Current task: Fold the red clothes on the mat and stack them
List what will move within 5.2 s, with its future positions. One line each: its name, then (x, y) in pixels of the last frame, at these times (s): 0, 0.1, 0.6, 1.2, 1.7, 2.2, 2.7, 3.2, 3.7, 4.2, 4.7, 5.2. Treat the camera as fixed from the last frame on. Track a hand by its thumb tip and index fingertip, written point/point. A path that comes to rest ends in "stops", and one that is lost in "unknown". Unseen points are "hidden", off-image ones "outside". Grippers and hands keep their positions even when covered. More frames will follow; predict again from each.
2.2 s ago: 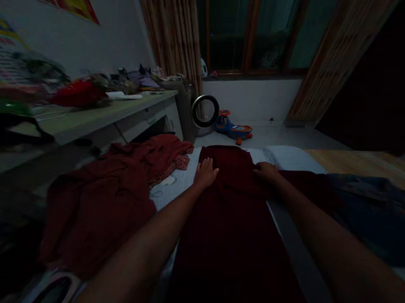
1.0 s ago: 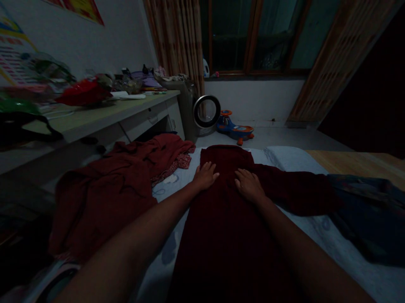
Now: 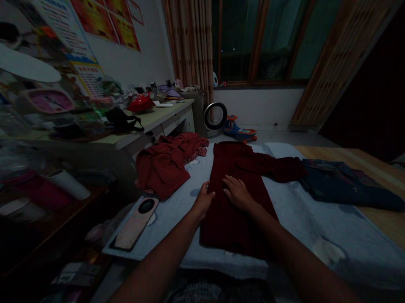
left hand: (216, 192)/(212, 181) (217, 198)/(210, 185) (215, 219)/(217, 199) (214, 235)/(217, 219) (206, 178)/(207, 173) (220, 158)/(216, 154) (218, 149)/(216, 148) (222, 152)/(222, 150) (223, 156)/(222, 153) (222, 170)/(223, 165) (222, 191)/(220, 178) (227, 208)/(226, 193)
right hand: (225, 190)/(223, 181) (224, 194)/(222, 185) (223, 196)/(222, 186) (219, 201)/(216, 192) (220, 188)/(219, 180) (220, 189)/(218, 180) (219, 189)/(218, 179) (219, 189)/(218, 179) (222, 187)/(218, 179) (228, 184)/(224, 177) (228, 183)/(225, 177) (231, 199)/(227, 189)

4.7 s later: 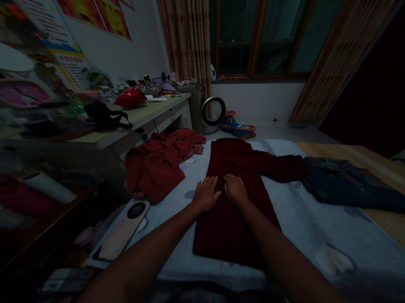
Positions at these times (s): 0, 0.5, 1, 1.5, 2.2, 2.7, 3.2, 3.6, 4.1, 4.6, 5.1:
left hand: (219, 192)/(217, 178) (224, 211)/(224, 195) (225, 217)/(227, 202) (237, 238)/(242, 224) (226, 259)/(232, 233) (209, 247)/(223, 237) (243, 253)/(245, 232) (247, 237)/(251, 217) (230, 216)/(234, 209) (234, 218)/(235, 210) (242, 221)/(241, 208)
right hand: (226, 184)/(222, 178) (228, 202)/(225, 190) (231, 227)/(229, 207) (261, 227)/(256, 227) (257, 253)/(252, 249) (247, 256)/(241, 246) (261, 225)/(262, 215) (252, 227)/(243, 211) (255, 229)/(247, 213) (256, 233)/(248, 223) (244, 253)/(240, 240)

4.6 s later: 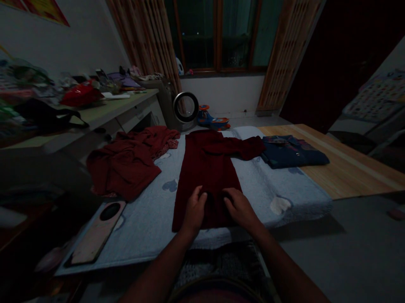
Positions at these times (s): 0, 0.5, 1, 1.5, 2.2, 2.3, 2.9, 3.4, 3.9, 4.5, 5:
left hand: (205, 192)/(207, 187) (212, 192)/(211, 184) (224, 216)/(226, 200) (202, 193)/(204, 185) (186, 173)/(184, 167) (186, 169)/(180, 165) (180, 168)/(180, 164) (185, 176)/(188, 169) (196, 185)/(197, 174) (196, 185)/(196, 175) unknown
right hand: (225, 200)/(219, 194) (217, 218)/(214, 210) (227, 193)/(220, 187) (219, 194)/(217, 184) (205, 178)/(204, 169) stops

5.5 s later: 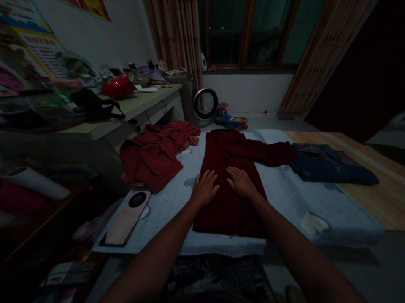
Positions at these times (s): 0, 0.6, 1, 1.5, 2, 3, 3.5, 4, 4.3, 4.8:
right hand: (228, 180)/(226, 170) (228, 180)/(226, 170) (228, 180)/(226, 170) (228, 180)/(226, 170) (228, 180)/(225, 170) (220, 179)/(219, 169) (230, 180)/(236, 169) (243, 189)/(245, 178) (232, 204)/(235, 187) (250, 198)/(245, 194)

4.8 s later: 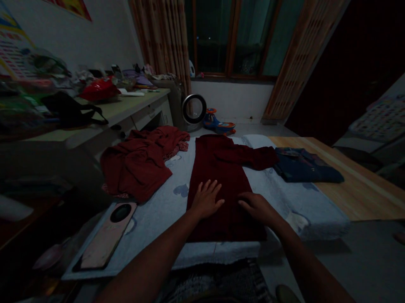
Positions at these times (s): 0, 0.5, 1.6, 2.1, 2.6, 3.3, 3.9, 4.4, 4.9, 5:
left hand: (224, 201)/(221, 185) (211, 166)/(210, 160) unknown
right hand: (240, 202)/(235, 198) (265, 154)/(267, 148) (238, 163)/(234, 161) (226, 175)/(222, 178) (229, 160)/(228, 160) (229, 165)/(226, 157) (233, 162)/(230, 162) (231, 162)/(229, 156) (224, 162)/(221, 154) (221, 165)/(220, 157)

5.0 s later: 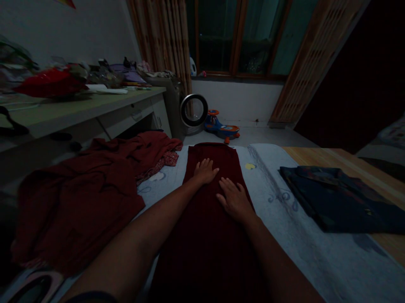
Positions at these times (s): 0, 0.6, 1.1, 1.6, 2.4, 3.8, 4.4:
left hand: (219, 169)/(214, 161) (213, 161)/(209, 155) (218, 182)/(218, 172) (215, 211)/(218, 195) (218, 248)/(220, 223) (221, 257)/(221, 229) (221, 256)/(221, 228)
right hand: (219, 194)/(218, 180) (217, 197)/(218, 181) (219, 196)/(222, 181) (220, 202)/(220, 187) (226, 238)/(223, 214) (230, 269)/(226, 241) (231, 267)/(226, 242)

